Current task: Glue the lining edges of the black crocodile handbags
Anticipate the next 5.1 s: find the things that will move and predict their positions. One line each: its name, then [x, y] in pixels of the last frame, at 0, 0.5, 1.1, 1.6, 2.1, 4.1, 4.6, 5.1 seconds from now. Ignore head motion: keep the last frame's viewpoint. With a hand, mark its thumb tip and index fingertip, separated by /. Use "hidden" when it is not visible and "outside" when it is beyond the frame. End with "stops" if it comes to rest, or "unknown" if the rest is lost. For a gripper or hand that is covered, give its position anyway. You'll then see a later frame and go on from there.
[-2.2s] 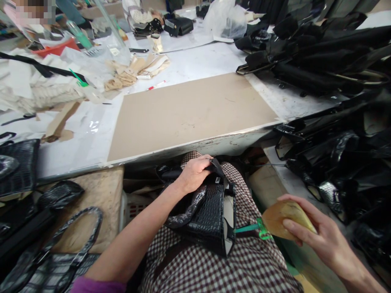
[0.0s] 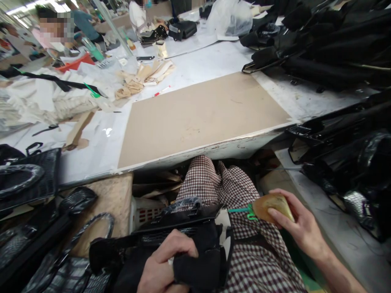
amber glue bottle with green nozzle: [271, 208] [265, 200] [267, 208] [269, 212] [269, 204] [276, 218] [274, 223] [277, 233]
left hand: [187, 270]/[190, 282] [194, 274]/[194, 279] [195, 274]/[194, 281] [194, 275]/[194, 282] [197, 279]/[194, 286] unknown
right hand: [270, 208]/[272, 195] [264, 202]/[266, 188] [263, 208]/[262, 194] [265, 212]/[264, 196] [266, 205]/[268, 191] [272, 218]/[275, 203] [270, 218]/[267, 207] [273, 225]/[268, 215]

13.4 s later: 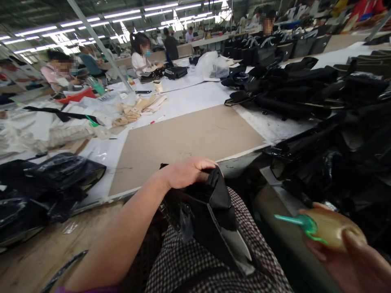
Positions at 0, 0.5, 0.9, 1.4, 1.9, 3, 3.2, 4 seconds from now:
amber glue bottle with green nozzle: [281, 202] [285, 216] [288, 225] [271, 220] [265, 221] [277, 250] [278, 238] [271, 235]
black crocodile handbag: [205, 218] [200, 219] [196, 231] [198, 229] stops
left hand: [219, 181]/[222, 189] [220, 194]/[224, 196] [206, 197]/[211, 199] [210, 198]/[214, 199] [210, 197]/[214, 199] stops

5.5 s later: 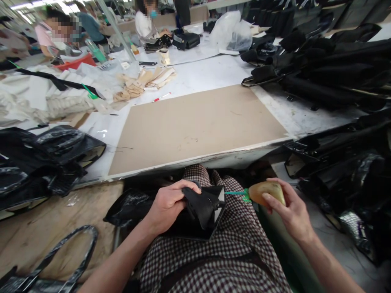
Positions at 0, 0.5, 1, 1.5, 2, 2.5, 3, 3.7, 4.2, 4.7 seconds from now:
amber glue bottle with green nozzle: [266, 194] [260, 188] [260, 190] [261, 195] [262, 200] [262, 197] [261, 199] [263, 211] [264, 214] [266, 238]
black crocodile handbag: [171, 213] [171, 212] [171, 214] [171, 216] [172, 216] [171, 220] [171, 222] [172, 222] [171, 224] [172, 227]
left hand: [189, 196]/[199, 201] [193, 199]/[201, 205] [194, 203]/[202, 208] [194, 205]/[201, 210] [195, 207]/[201, 211] [193, 210]/[200, 215] [193, 211]/[200, 217] [189, 220]/[199, 225] stops
right hand: [265, 193]/[269, 183] [257, 189]/[263, 177] [256, 189]/[260, 179] [258, 194]/[261, 183] [260, 199]/[261, 188] [260, 197]/[263, 187] [259, 199]/[262, 188] [262, 211]/[264, 198] [262, 214]/[265, 201] [263, 234]/[262, 216]

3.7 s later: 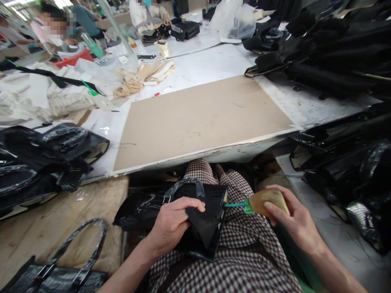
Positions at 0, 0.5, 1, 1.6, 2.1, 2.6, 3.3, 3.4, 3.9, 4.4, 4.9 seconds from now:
amber glue bottle with green nozzle: [268, 203] [269, 206] [271, 228] [274, 218] [272, 228] [271, 215] [316, 225] [324, 223] [334, 257] [388, 225] [333, 213]
black crocodile handbag: [177, 214] [177, 216] [178, 218] [178, 218] [178, 217] [178, 217] [186, 203] [184, 199] [186, 229] [209, 203] [225, 255]
left hand: [194, 212]/[204, 216] [195, 214]/[205, 218] [196, 214]/[206, 217] [198, 213]/[206, 217] [197, 213]/[205, 217] [197, 212]/[205, 215] [190, 197]/[197, 197] [189, 190]/[192, 191] [183, 173]/[184, 173] [165, 171]/[161, 167] [171, 194]/[166, 187]
right hand: [267, 203]/[269, 191] [266, 206]/[270, 193] [268, 224]/[266, 208] [272, 216]/[275, 203] [270, 225]/[270, 209] [268, 214]/[273, 202] [315, 222]/[298, 210] [325, 218]/[302, 207] [385, 253]/[313, 223] outside/[362, 205] [376, 202]/[309, 202]

